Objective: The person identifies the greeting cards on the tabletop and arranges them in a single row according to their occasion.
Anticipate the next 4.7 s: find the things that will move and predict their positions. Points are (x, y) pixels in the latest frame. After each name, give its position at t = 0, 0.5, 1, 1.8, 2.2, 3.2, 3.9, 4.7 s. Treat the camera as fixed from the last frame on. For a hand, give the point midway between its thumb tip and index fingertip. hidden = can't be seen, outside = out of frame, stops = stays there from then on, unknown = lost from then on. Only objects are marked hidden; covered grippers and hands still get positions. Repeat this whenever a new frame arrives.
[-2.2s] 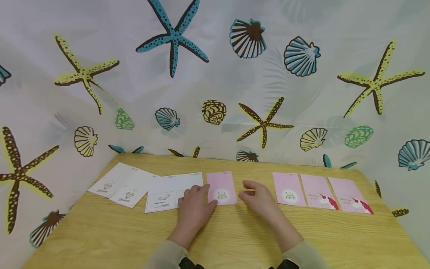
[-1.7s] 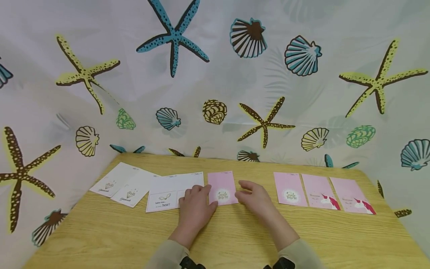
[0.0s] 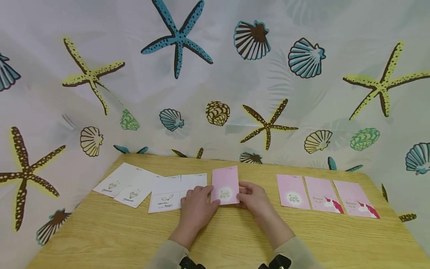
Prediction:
pink greeting card with white circle: (225, 185) (229, 183) (242, 182) (261, 183) (263, 185) stops
left hand: (205, 188) (207, 183) (218, 179) (235, 179) (237, 181) stops
right hand: (224, 183) (228, 182) (241, 182) (258, 184) stops

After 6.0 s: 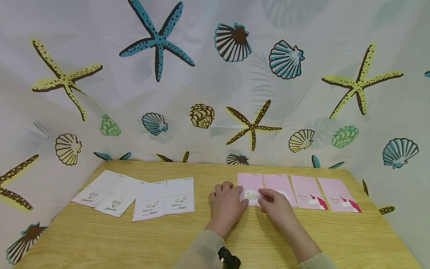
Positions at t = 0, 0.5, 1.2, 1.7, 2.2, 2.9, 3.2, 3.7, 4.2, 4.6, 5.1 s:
left hand: (230, 188) (231, 188) (229, 184) (205, 178) (175, 182) (159, 188) (159, 190) (161, 193) stops
right hand: (244, 189) (251, 185) (250, 184) (230, 179) (206, 183) (188, 187) (185, 189) (184, 189) stops

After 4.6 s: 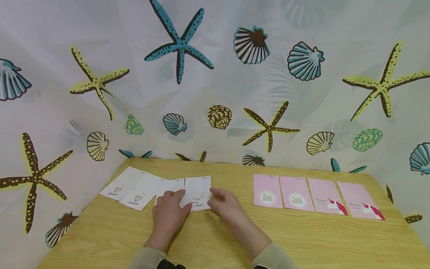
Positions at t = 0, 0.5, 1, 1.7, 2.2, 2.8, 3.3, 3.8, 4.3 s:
white greeting card with heart text: (197, 193) (197, 192) (198, 191) (200, 187) (206, 183) (219, 181) (230, 180) (236, 183) (237, 185)
left hand: (179, 192) (179, 192) (179, 191) (180, 188) (186, 185) (197, 180) (208, 179) (213, 181) (215, 183)
right hand: (198, 189) (199, 187) (197, 192) (200, 189) (208, 185) (219, 184) (230, 184) (235, 186) (235, 188)

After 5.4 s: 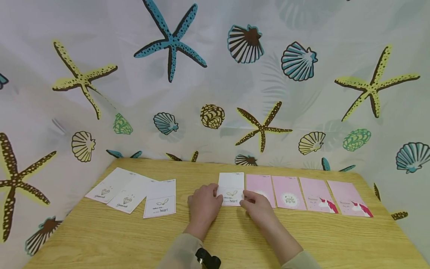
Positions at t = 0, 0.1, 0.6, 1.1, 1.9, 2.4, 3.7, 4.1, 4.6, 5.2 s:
left hand: (208, 186) (208, 185) (211, 187) (211, 186) (181, 183) (162, 185) (144, 195) stops
right hand: (228, 190) (228, 190) (224, 191) (225, 191) (207, 186) (193, 187) (174, 192) (172, 193) (171, 193) (165, 199)

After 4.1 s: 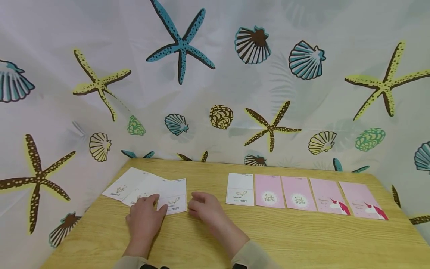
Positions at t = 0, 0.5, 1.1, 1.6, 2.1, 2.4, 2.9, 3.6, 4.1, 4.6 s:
white greeting card with heart text: (172, 197) (173, 195) (175, 194) (177, 191) (186, 186) (195, 183) (209, 182) (211, 184) stops
left hand: (157, 194) (158, 194) (158, 194) (159, 193) (167, 185) (176, 182) (189, 179) (191, 181) stops
right hand: (182, 191) (182, 192) (176, 197) (179, 194) (190, 189) (198, 187) (210, 187) stops

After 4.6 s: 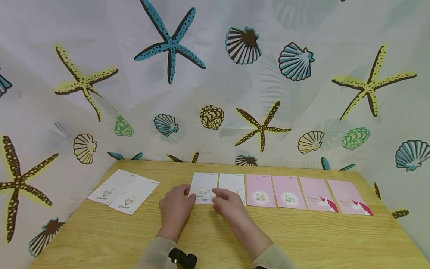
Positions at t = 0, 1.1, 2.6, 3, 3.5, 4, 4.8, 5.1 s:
white greeting card with gold diamond: (134, 194) (134, 194) (134, 194) (137, 193) (140, 194) (147, 195) (157, 196) (157, 197)
left hand: (183, 185) (166, 179) (122, 186) (122, 189) (127, 192) (132, 191) (141, 191) (140, 191)
right hand: (202, 188) (196, 185) (165, 194) (160, 196) stops

